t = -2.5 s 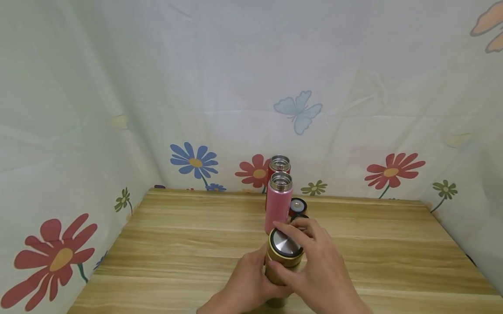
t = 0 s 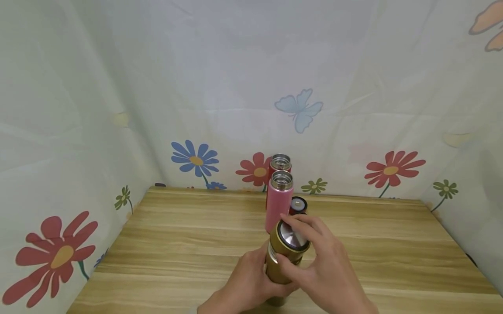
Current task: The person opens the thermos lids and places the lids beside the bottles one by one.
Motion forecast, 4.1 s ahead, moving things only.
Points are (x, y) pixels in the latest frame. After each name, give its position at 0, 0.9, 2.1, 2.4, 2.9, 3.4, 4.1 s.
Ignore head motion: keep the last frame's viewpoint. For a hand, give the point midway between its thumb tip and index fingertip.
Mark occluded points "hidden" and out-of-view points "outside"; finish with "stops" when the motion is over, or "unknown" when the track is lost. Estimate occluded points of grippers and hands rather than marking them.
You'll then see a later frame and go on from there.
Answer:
gold thermos lid: (290, 239) (301, 238) (324, 249) (324, 253) (322, 263) (319, 271) (315, 276)
left hand: (288, 262) (285, 262) (280, 270) (280, 269) (279, 269) stops
right hand: (273, 234) (283, 230) (315, 244) (316, 249) (309, 256) (304, 266) (303, 273)

